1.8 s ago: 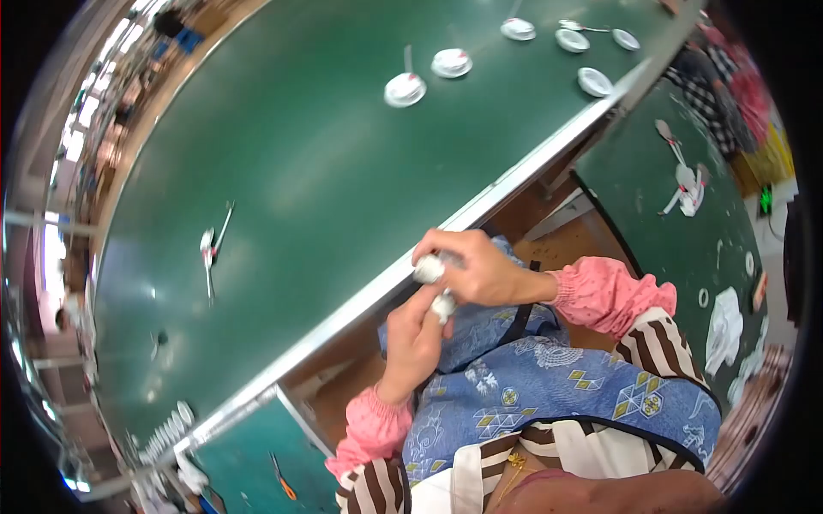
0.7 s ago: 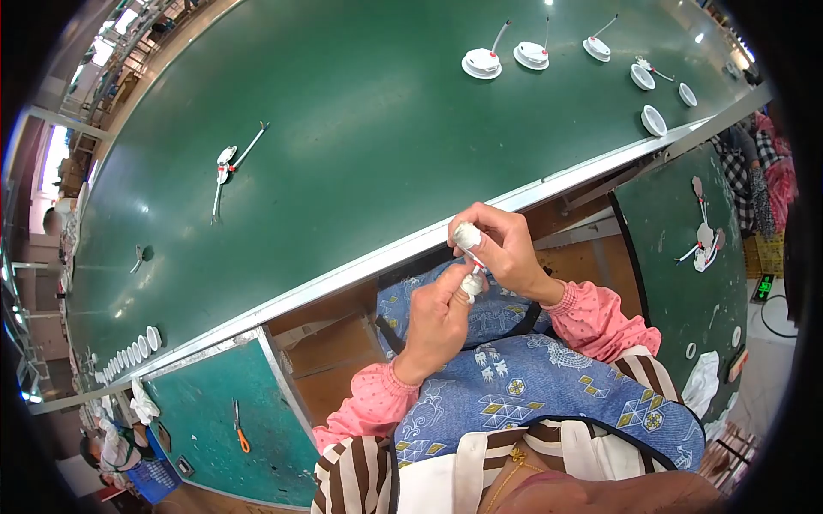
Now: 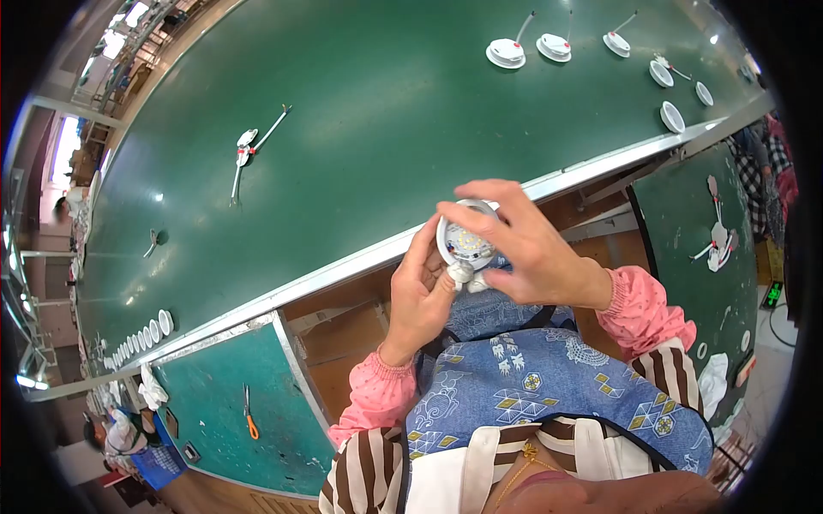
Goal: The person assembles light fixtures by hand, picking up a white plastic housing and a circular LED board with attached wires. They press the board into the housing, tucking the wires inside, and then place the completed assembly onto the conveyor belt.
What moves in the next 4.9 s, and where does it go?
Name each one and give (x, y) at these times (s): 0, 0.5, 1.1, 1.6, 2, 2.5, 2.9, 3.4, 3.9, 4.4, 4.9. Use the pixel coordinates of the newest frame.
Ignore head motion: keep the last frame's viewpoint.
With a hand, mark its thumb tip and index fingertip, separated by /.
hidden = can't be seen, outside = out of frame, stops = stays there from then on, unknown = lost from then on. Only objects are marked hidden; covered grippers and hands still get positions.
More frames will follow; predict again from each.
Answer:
white round plastic housing: (468, 235) (469, 236) (476, 240) (476, 231) (476, 254) (474, 221) (484, 241) (478, 237) (558, 181) (615, 206) (576, 232)
LED board with white wire: (468, 240) (467, 237) (472, 240) (471, 232) (472, 254) (463, 220) (474, 241) (472, 240) (549, 183) (543, 205) (536, 230)
left hand: (463, 268)/(439, 214) (463, 253)/(450, 218) (465, 249)/(458, 221) (457, 236)/(448, 204) (458, 247)/(456, 225) (468, 252)/(435, 206) (453, 250)/(453, 203) (459, 237)/(454, 203) (502, 212)/(494, 161) (563, 202)/(579, 173) (519, 216)/(536, 210)
right hand: (491, 260)/(455, 209) (503, 231)/(486, 215) (493, 232)/(479, 215) (486, 224)/(479, 210) (486, 242)/(481, 229) (481, 216)/(479, 206) (490, 226)/(481, 206) (480, 229)/(471, 214) (554, 179)/(546, 160) (596, 201)/(573, 187) (573, 227)/(552, 204)

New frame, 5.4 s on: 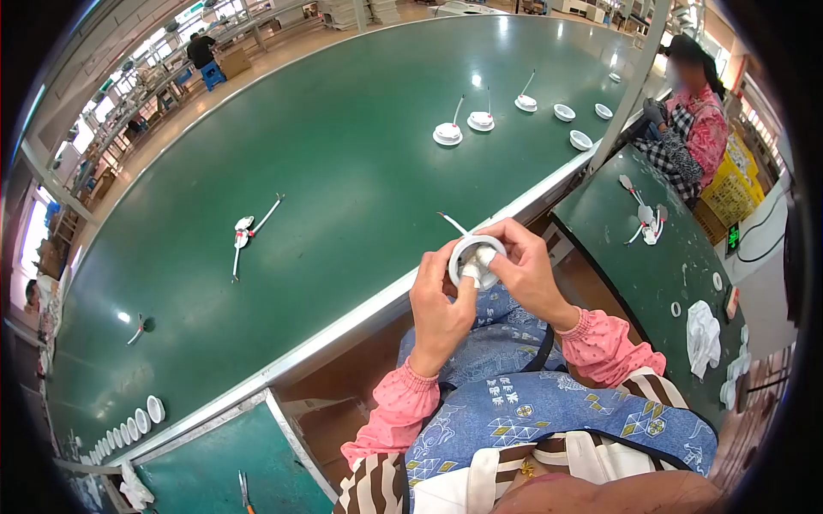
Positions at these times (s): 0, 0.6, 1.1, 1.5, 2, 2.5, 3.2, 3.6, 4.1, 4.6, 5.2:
white round plastic housing: (477, 262) (479, 276) (479, 252) (529, 143) (539, 142) (539, 143) (539, 115) stops
assembled white light fixture with wire: (447, 134) (447, 134) (447, 134) (447, 134) (447, 134) (447, 134) (447, 134) (447, 134) (447, 134) (447, 134) (472, 128)
LED board with white wire: (243, 224) (243, 224) (243, 224) (243, 224) (243, 224) (243, 224) (243, 224) (243, 224) (243, 224) (243, 224) (308, 209)
LED board with white wire: (240, 239) (240, 239) (240, 239) (240, 239) (240, 239) (240, 239) (240, 239) (240, 239) (240, 239) (240, 239) (301, 217)
left hand: (463, 270)/(457, 239) (460, 276)/(461, 255) (459, 259)/(460, 238) (509, 152)/(522, 134) (532, 154)/(537, 130) (531, 155)/(533, 130) (548, 174)/(554, 164) (547, 176)/(553, 167) (547, 179)/(561, 165) (387, 214)/(391, 197) (309, 218)/(300, 204)
right hand: (485, 253)/(477, 239) (489, 273)/(483, 252) (485, 251)/(476, 235) (513, 243)/(509, 228) (505, 265)/(501, 260) (504, 265)/(499, 261) (503, 271)/(498, 268) (502, 276)/(495, 273) (501, 278)/(496, 273) (512, 255)/(506, 252) (463, 150)/(455, 137)

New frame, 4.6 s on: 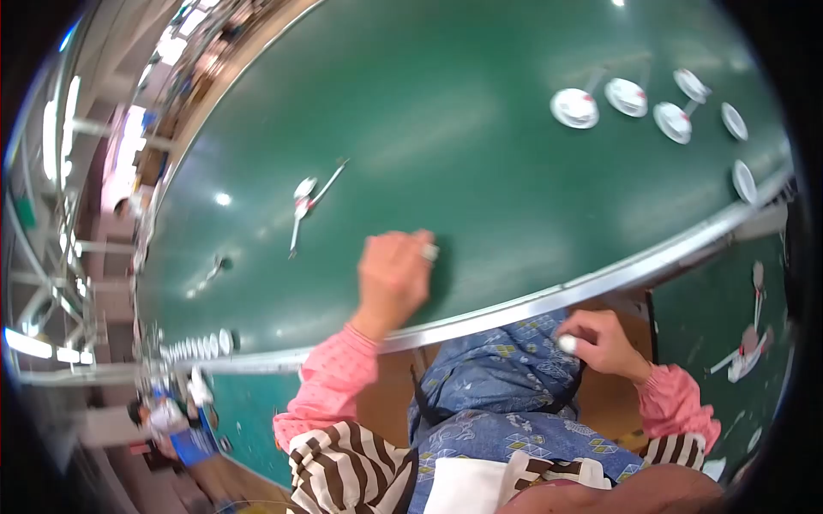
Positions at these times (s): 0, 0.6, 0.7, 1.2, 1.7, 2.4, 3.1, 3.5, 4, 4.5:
assembled white light fixture with wire: (574, 108) (598, 107) (617, 95) (643, 79) stops
LED board with white wire: (306, 188) (358, 187) (403, 199) (511, 255) (515, 251) stops
LED board with white wire: (302, 207) (345, 202) (389, 209) (500, 239) (491, 252) (452, 236) (478, 245) stops
LED board with white wire: (770, 336) (770, 336) (770, 336) (770, 336) (770, 336) (771, 336) (711, 309) (605, 300) (571, 354) (586, 354)
left hand: (420, 256)/(427, 236) (354, 205)/(345, 187) (395, 216)/(392, 196) (494, 262)/(515, 246) (497, 255)/(511, 241) (431, 241)/(437, 226) (560, 369)/(597, 357) (591, 349)/(598, 357) (546, 373)/(556, 375) (530, 372)/(536, 364)
right hand: (567, 345)/(563, 338) (573, 144)/(564, 121) (599, 134)/(595, 113) (679, 321)/(680, 305) (674, 212)/(674, 188) (761, 359)/(766, 357) (690, 375)/(701, 369) (613, 397)/(620, 378) (574, 369)/(570, 362) (592, 362)/(585, 358)

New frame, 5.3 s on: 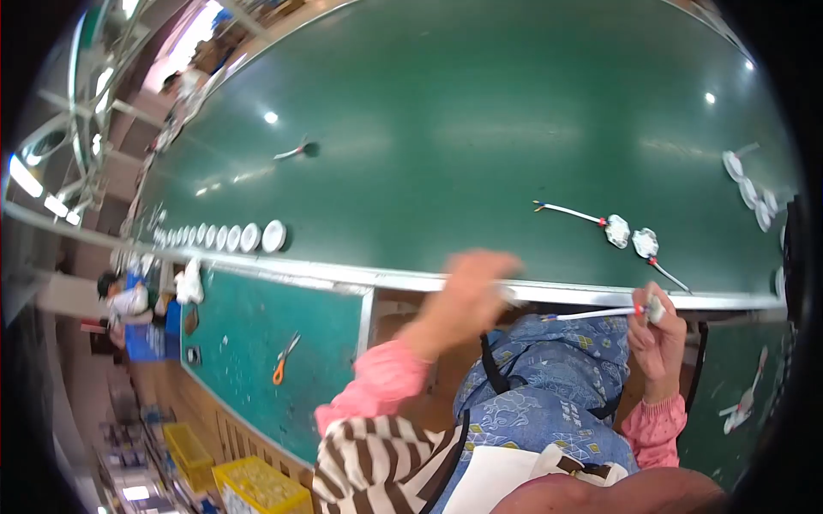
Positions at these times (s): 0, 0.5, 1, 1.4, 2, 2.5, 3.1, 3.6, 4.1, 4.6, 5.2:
LED board with white wire: (653, 305) (675, 314) (695, 323) (705, 325) (733, 251) (715, 286) (704, 308) (703, 308) (694, 301) (694, 317) (692, 323)
white round plastic housing: (273, 236) (331, 234) (423, 232) (518, 232) (578, 247) (585, 243) (638, 266) (651, 277) (676, 295) (679, 306) (673, 313)

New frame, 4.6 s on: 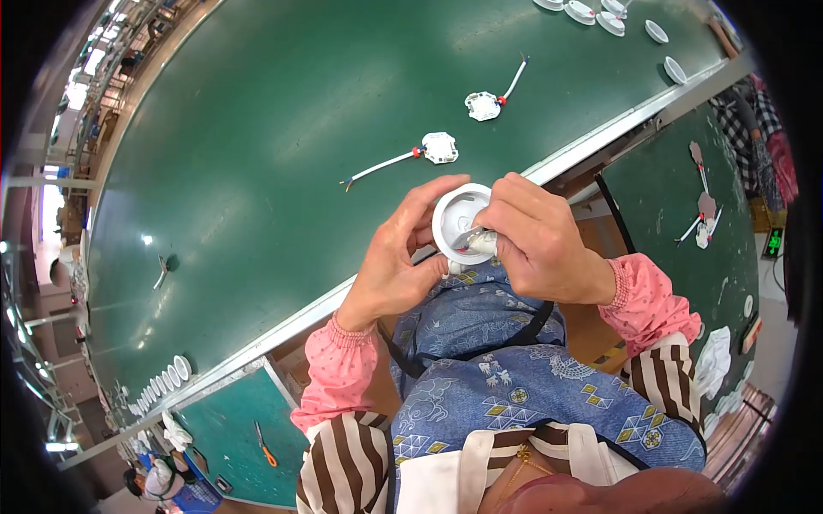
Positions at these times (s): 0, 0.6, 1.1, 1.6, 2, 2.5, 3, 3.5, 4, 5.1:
LED board with white wire: (473, 239) (483, 239) (492, 253) (501, 266) (492, 248) (485, 243) (479, 238) (411, 272) (418, 274) (413, 256)
white round plastic housing: (467, 224) (481, 226) (493, 243) (491, 270) (482, 250) (482, 239) (468, 239) (410, 265) (418, 273) (416, 255)
left hand: (460, 256)/(456, 172) (459, 250)/(468, 239) (464, 263)/(472, 257) (453, 289)/(470, 285) (458, 276)/(472, 275) (464, 274)/(482, 266) (449, 278)/(465, 269) (416, 298)/(393, 236) (414, 288)/(393, 248) (409, 265)/(383, 222)
right hand: (502, 233)/(493, 226) (511, 236)/(505, 225) (500, 273)/(469, 225) (491, 292)/(462, 259) (480, 275)/(440, 228) (466, 245)/(457, 231) (448, 269)/(436, 224) (442, 292)/(387, 241) (450, 271)/(444, 269) (432, 252)/(426, 227)

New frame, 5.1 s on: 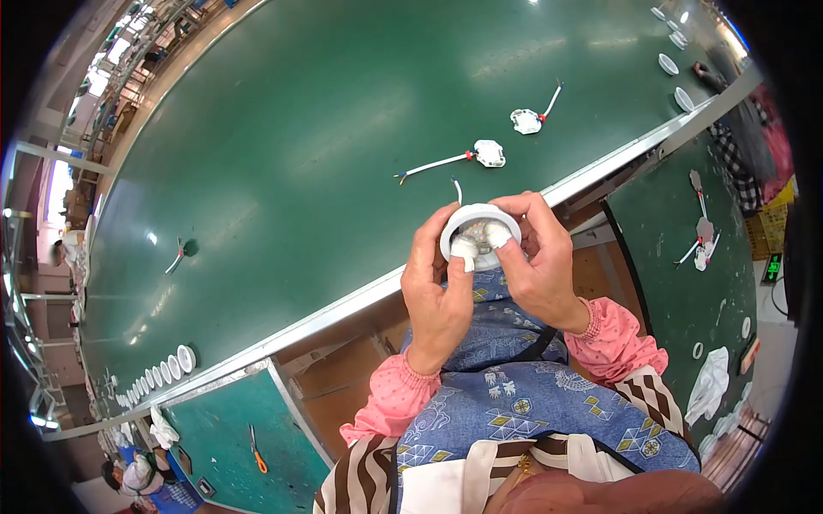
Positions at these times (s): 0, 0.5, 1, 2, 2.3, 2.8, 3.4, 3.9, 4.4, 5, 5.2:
LED board with white wire: (478, 238) (476, 255) (465, 263) (454, 260) (458, 259) (459, 236) hidden hidden hidden hidden hidden
white round plastic housing: (481, 236) (477, 257) (466, 264) (457, 262) (460, 261) (463, 235) (456, 242) (471, 243) (461, 247) (476, 250) (484, 232)
left hand: (471, 248)/(453, 206) (464, 252)/(465, 223) (453, 261)/(454, 230) (437, 259)/(443, 225) (441, 253)/(446, 224) (426, 251)/(425, 205) (425, 250)/(428, 226) (432, 261)/(443, 246) (444, 269)/(449, 261) (457, 270)/(467, 270) (467, 268)/(471, 264)
right hand: (496, 233)/(493, 211) (491, 253)/(489, 240) (477, 256)/(474, 239) (467, 250)/(462, 238) (464, 247)/(460, 239) (469, 221)/(461, 215) (457, 251)/(444, 196) (465, 229)/(449, 221) (455, 265)/(439, 218) (462, 241)/(458, 238) (470, 222)/(466, 220)

